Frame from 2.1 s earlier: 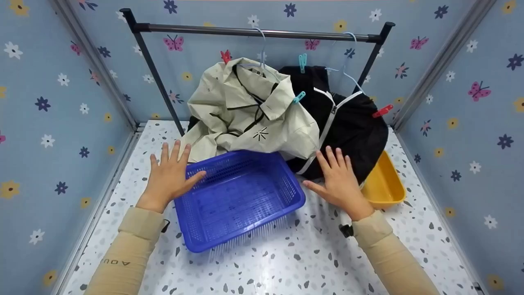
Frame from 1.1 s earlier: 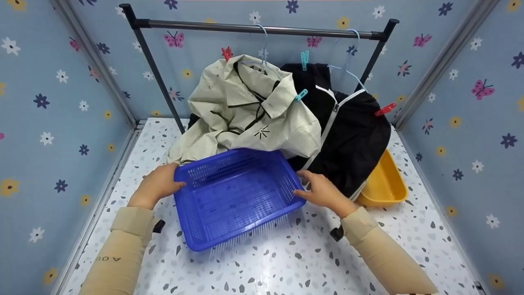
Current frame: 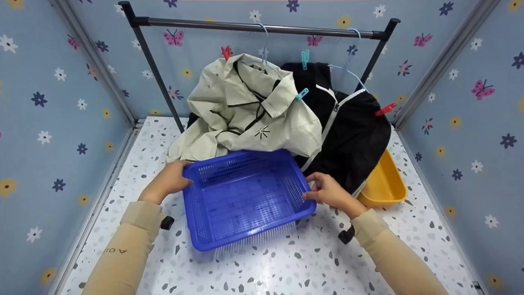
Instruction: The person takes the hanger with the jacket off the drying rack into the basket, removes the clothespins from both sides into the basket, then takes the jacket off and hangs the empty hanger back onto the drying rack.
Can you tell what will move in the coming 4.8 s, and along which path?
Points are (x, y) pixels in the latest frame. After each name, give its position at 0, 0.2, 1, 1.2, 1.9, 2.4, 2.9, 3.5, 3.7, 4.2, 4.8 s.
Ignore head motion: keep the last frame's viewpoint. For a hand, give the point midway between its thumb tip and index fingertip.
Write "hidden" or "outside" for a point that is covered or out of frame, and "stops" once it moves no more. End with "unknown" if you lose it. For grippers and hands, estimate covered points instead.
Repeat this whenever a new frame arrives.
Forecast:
blue plastic basket: (248, 198) (253, 198) (265, 198) (268, 198) (272, 200) stops
left hand: (186, 169) (191, 167) (206, 161) (210, 160) (214, 160) stops
right hand: (298, 185) (302, 185) (311, 180) (314, 182) (320, 185) (322, 162) (319, 135) (308, 112) (304, 108) (299, 100) (292, 106)

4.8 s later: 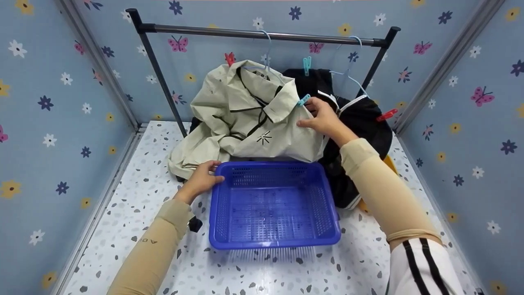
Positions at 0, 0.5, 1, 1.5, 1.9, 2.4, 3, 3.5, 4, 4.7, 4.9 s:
beige jacket: (253, 119) (253, 120) (253, 119) (251, 121) (251, 121) (251, 119) (254, 116) (255, 115) (258, 117) (272, 124) (277, 126)
light blue hanger: (268, 68) (267, 69) (267, 69) (264, 70) (261, 70) (262, 67) (266, 59) (267, 57) (268, 58) (286, 68) (293, 70)
teal clothespin: (304, 100) (304, 100) (304, 100) (303, 100) (301, 98) (303, 94) (311, 89) (315, 88) (322, 86) (342, 93) (351, 93)
red clothespin: (230, 59) (230, 59) (230, 59) (224, 62) (222, 63) (224, 61) (224, 55) (218, 54) (214, 57) (224, 77) (229, 78)
right hand: (294, 111) (293, 113) (287, 113) (289, 112) (287, 104) (296, 105) (303, 102) (306, 101) (314, 101) (331, 107) (339, 108)

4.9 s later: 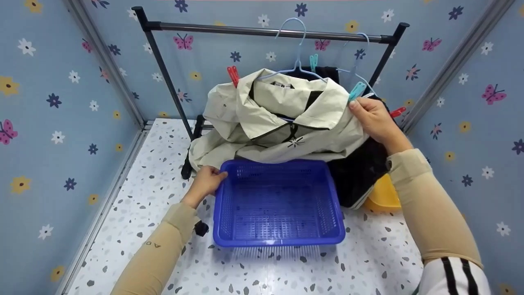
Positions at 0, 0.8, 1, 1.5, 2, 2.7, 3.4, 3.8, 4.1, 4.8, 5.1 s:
beige jacket: (282, 124) (287, 138) (288, 144) (286, 150) (278, 161) (272, 168) (270, 172) stops
light blue hanger: (298, 67) (306, 92) (305, 100) (299, 115) (290, 134) (281, 151) (279, 162) stops
teal clothespin: (357, 91) (367, 113) (365, 120) (360, 131) (348, 145) (335, 161) (331, 171) stops
red clothespin: (233, 75) (237, 104) (237, 115) (234, 131) (230, 152) (225, 170) (224, 181) stops
left hand: (218, 173) (216, 166) (208, 144) (217, 135) (220, 160) (215, 178) (217, 189) stops
right hand: (345, 106) (354, 127) (353, 133) (350, 144) (341, 157) (332, 168) (327, 178) (326, 170) (327, 166) (327, 166) (331, 161)

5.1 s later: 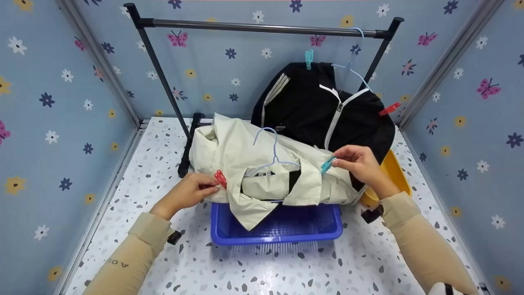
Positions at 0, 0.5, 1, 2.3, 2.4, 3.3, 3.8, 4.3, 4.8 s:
teal clothespin: (327, 165) (336, 156) (349, 146) (402, 130) (405, 130) (408, 143) (400, 154) (386, 165) (378, 173)
right hand: (327, 157) (335, 149) (348, 140) (399, 118) (401, 118) (403, 132) (393, 145) (380, 158) (370, 167)

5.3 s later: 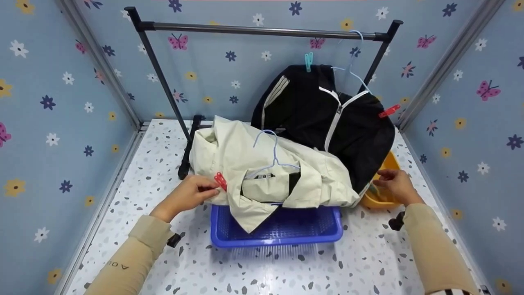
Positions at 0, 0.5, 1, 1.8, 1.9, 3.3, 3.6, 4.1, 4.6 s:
beige jacket: (267, 172) (267, 172) (267, 172) (267, 172) (267, 172) (267, 172) (267, 172) (267, 172) (255, 172)
right hand: (369, 173) (381, 159) (395, 142) (399, 123) (396, 123) (313, 146) (295, 151) (270, 160) (246, 170)

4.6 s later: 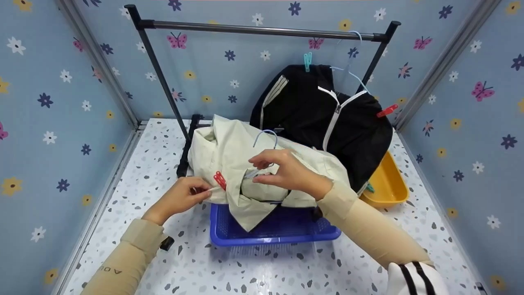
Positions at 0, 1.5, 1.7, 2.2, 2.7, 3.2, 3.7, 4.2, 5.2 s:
beige jacket: (254, 170) (266, 162) (266, 162) (265, 161) (266, 161) (266, 161) (267, 160) (283, 160) (266, 171)
red clothespin: (220, 180) (219, 180) (219, 180) (220, 181) (221, 179) (218, 175) (222, 165) (234, 162) (271, 156)
right hand: (246, 168) (213, 173) (213, 176) (212, 177) (212, 173) (209, 170) (215, 167) (226, 164) (264, 151)

